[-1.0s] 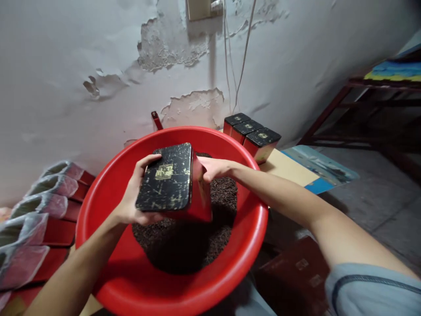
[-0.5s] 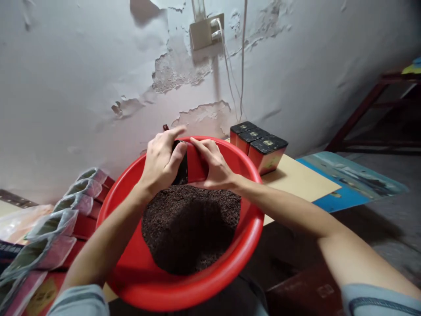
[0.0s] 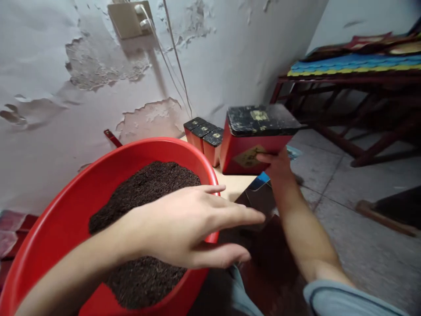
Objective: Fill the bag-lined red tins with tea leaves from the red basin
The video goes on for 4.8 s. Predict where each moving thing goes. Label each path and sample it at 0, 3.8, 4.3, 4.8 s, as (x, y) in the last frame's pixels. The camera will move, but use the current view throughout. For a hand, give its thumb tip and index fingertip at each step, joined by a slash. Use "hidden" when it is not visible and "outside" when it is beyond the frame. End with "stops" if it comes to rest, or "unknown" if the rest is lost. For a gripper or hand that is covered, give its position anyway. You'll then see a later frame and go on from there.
red tin with black lid: (253, 139) (226, 156) stops
left hand: (243, 245)/(264, 215) (138, 211)/(129, 188) (149, 225)/(131, 221) (147, 211)/(143, 208)
right hand: (258, 156)/(260, 143) (144, 203)/(143, 186) (157, 202)/(168, 191) (142, 203)/(147, 207)

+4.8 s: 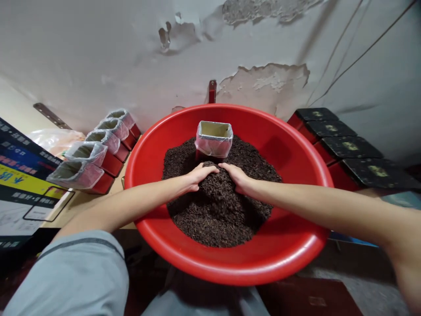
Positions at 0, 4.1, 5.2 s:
left hand: (222, 171)/(215, 166) (210, 162)/(197, 166) (223, 100)/(227, 111)
right hand: (218, 161)/(213, 166) (220, 161)/(229, 165) (222, 96)/(210, 108)

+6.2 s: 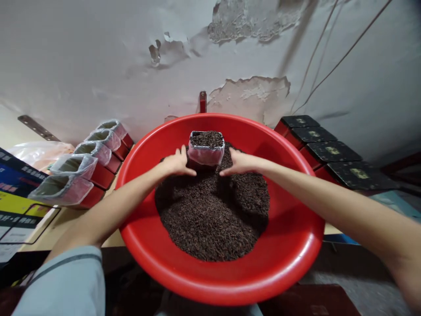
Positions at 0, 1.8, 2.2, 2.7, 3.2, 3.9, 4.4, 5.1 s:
clear plastic liner bag: (206, 150) (206, 150) (206, 150) (206, 150) (198, 154) (203, 155) (199, 153) (199, 153)
left hand: (198, 179)/(188, 150) (167, 164)/(179, 155) (171, 172)/(181, 161) (175, 168)/(181, 159) (188, 162)/(187, 134) (199, 156)/(203, 145) (185, 138)/(185, 138) (173, 160)/(175, 157)
right hand: (218, 176)/(221, 152) (213, 179)/(217, 159) (212, 188)/(212, 177) (195, 146)/(192, 137) (200, 162)/(193, 141) (220, 167)/(221, 163) (219, 130)/(219, 134) (207, 187)/(202, 187)

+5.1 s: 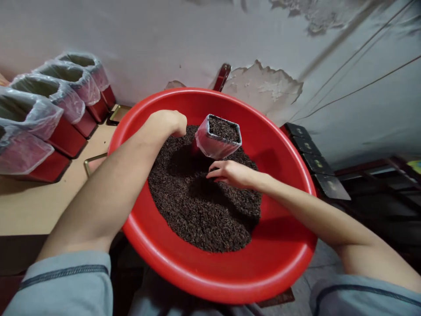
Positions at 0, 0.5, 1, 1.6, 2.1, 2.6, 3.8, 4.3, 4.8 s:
bag-lined red tin: (217, 140) (217, 140) (224, 139) (233, 146) (233, 146) (227, 150) (235, 158) (231, 158) (244, 177)
clear plastic liner bag: (218, 138) (218, 138) (221, 137) (230, 116) (222, 119) (214, 122) (233, 127) (241, 136) (240, 150)
left hand: (180, 138)/(181, 135) (207, 113)/(199, 128) (211, 113)/(203, 130) (193, 84)/(193, 60) (215, 120)/(221, 119) (225, 154)/(217, 121) (200, 122)/(195, 113) (201, 110)/(194, 87) (227, 189)/(230, 133)
right hand: (215, 176)/(207, 175) (228, 139)/(225, 113) (244, 123)/(226, 135) (275, 106)/(282, 87) (204, 127)/(200, 117) (211, 121)/(211, 120) (232, 120)/(229, 113) (238, 125)/(236, 106) (230, 138)/(223, 119)

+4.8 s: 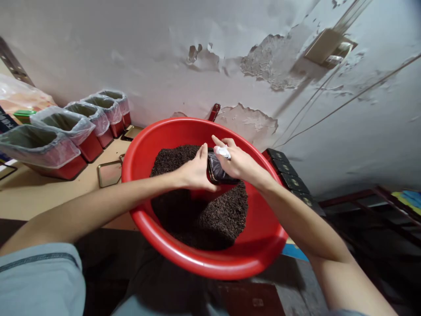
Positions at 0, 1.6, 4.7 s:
clear plastic liner bag: (220, 160) (216, 171) hidden
right hand: (214, 151)/(210, 139) (218, 171)/(213, 154) unknown

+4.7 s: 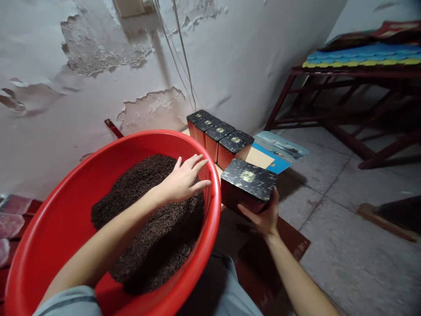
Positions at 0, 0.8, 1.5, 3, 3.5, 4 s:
bag-lined red tin: hidden (248, 166) (239, 155) hidden hidden hidden
black tin lid: hidden (255, 154) (243, 143) hidden hidden hidden
left hand: (209, 180)/(207, 160) (241, 171)/(255, 146) (231, 151)/(239, 136) outside outside unknown

